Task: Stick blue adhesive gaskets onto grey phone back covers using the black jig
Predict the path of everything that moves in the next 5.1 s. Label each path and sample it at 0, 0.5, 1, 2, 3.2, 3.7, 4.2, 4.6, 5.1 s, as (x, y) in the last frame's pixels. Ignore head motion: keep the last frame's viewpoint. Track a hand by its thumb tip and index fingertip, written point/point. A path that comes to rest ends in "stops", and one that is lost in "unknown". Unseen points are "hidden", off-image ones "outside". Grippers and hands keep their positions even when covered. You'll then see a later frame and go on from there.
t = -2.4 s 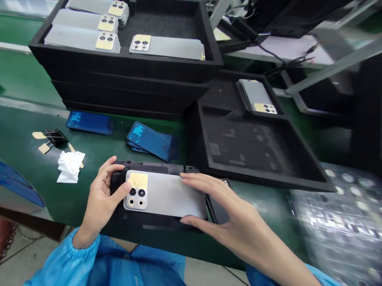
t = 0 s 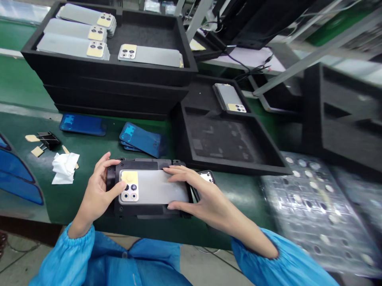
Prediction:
blue adhesive gasket: hidden hidden hidden hidden (154, 273) (136, 282) (94, 235) (89, 231) (87, 230)
grey phone back cover: (153, 188) (149, 185) (150, 185) (150, 185) (155, 274) (136, 282) (94, 236) (90, 232) (87, 230)
left hand: (127, 182)/(119, 164) (126, 179)/(117, 165) (126, 179)/(118, 166) (125, 178)/(110, 163) unknown
right hand: (168, 199)/(166, 185) (162, 212)/(155, 178) (171, 192)/(176, 171) (169, 181)/(164, 169) (140, 241)/(158, 242) (171, 221)/(187, 224) (118, 270)/outside (113, 271)/outside (109, 268)/outside

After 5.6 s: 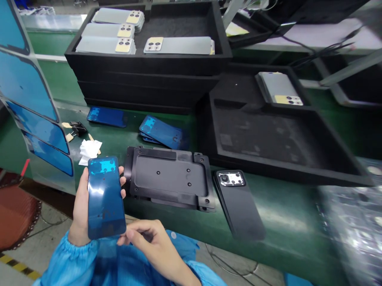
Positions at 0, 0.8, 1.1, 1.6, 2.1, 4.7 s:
blue adhesive gasket: (106, 198) (109, 196) (101, 194) (110, 199) (141, 195) hidden
grey phone back cover: (106, 198) (109, 196) (101, 194) (110, 199) (141, 195) hidden
blue adhesive gasket: (51, 158) (51, 158) (51, 158) (51, 158) (51, 158) (62, 180)
clear backing strip of blue gaskets: (27, 94) (27, 94) (27, 94) (27, 94) (27, 94) (32, 77)
left hand: (92, 169)/(120, 170) (82, 172)/(113, 166) (71, 174)/(100, 158) (75, 191)/(90, 158) (71, 238)/(77, 174) (43, 205)/(42, 208)
right hand: (123, 226)/(115, 246) (101, 243)/(98, 257) (102, 285)/(112, 285) (109, 241)/(133, 192) (152, 224)/(176, 174) (58, 235)/(41, 226)

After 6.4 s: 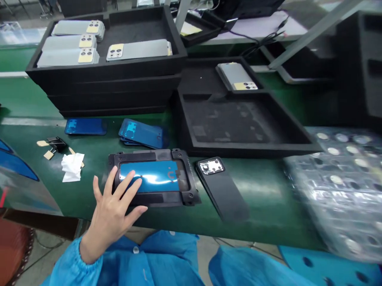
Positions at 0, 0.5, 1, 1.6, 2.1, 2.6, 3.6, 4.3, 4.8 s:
grey phone back cover: (223, 189) (223, 189) (223, 189) (247, 204) (162, 244) (203, 239) (156, 177) stops
left hand: (142, 203)/(140, 180) (143, 197)/(141, 175) (126, 197)/(132, 182) (148, 223)/(136, 193) (156, 240)/(126, 185) (140, 237)/(119, 183) (124, 173)/(115, 163) (124, 174)/(114, 165) (123, 175)/(114, 165)

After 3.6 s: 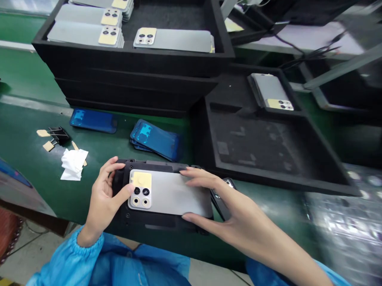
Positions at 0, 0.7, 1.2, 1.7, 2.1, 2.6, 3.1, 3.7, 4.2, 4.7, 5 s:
grey phone back cover: (170, 194) (169, 195) (169, 196) (168, 195) (168, 194) (166, 193) (164, 192) (163, 191) (161, 191) stops
left hand: (133, 183)/(123, 168) (133, 184)/(122, 170) (131, 185)/(121, 170) (137, 186)/(129, 167) (135, 187)/(129, 169) (134, 185)/(131, 170) (134, 183)/(129, 173) (135, 182)/(128, 172) (134, 183)/(129, 172) (131, 180)/(122, 161) (128, 224)/(117, 205)
right hand: (184, 207)/(184, 188) (184, 210)/(182, 190) (183, 211)/(178, 192) (183, 209)/(177, 190) (182, 208)/(178, 189) (177, 208)/(169, 178) (195, 213)/(193, 184) (161, 239)/(173, 202) (148, 195)/(152, 176) (181, 189)/(173, 172) (188, 178)/(181, 177)

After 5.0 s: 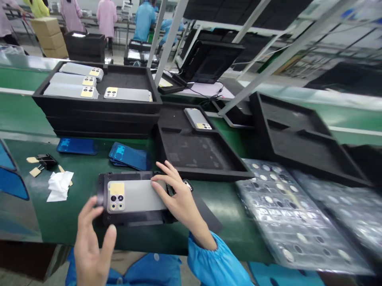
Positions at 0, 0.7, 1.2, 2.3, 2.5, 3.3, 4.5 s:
blue adhesive gasket: hidden (115, 232) (126, 243) (89, 239) (104, 238) (78, 219) (92, 219)
grey phone back cover: (137, 196) (115, 232) (126, 243) (89, 239) (104, 238) (78, 219) (92, 219)
left hand: (112, 223)/(103, 209) (97, 238)/(111, 202) (105, 220)/(144, 233) (68, 220)/(109, 222) (81, 216)/(121, 217) (56, 212)/(54, 244) (64, 220)/(65, 256)
right hand: (154, 182)/(151, 183) (150, 279)/(134, 277) (160, 226)/(158, 214) (155, 224)/(151, 229) (121, 243)/(127, 260) (126, 272)/outside outside

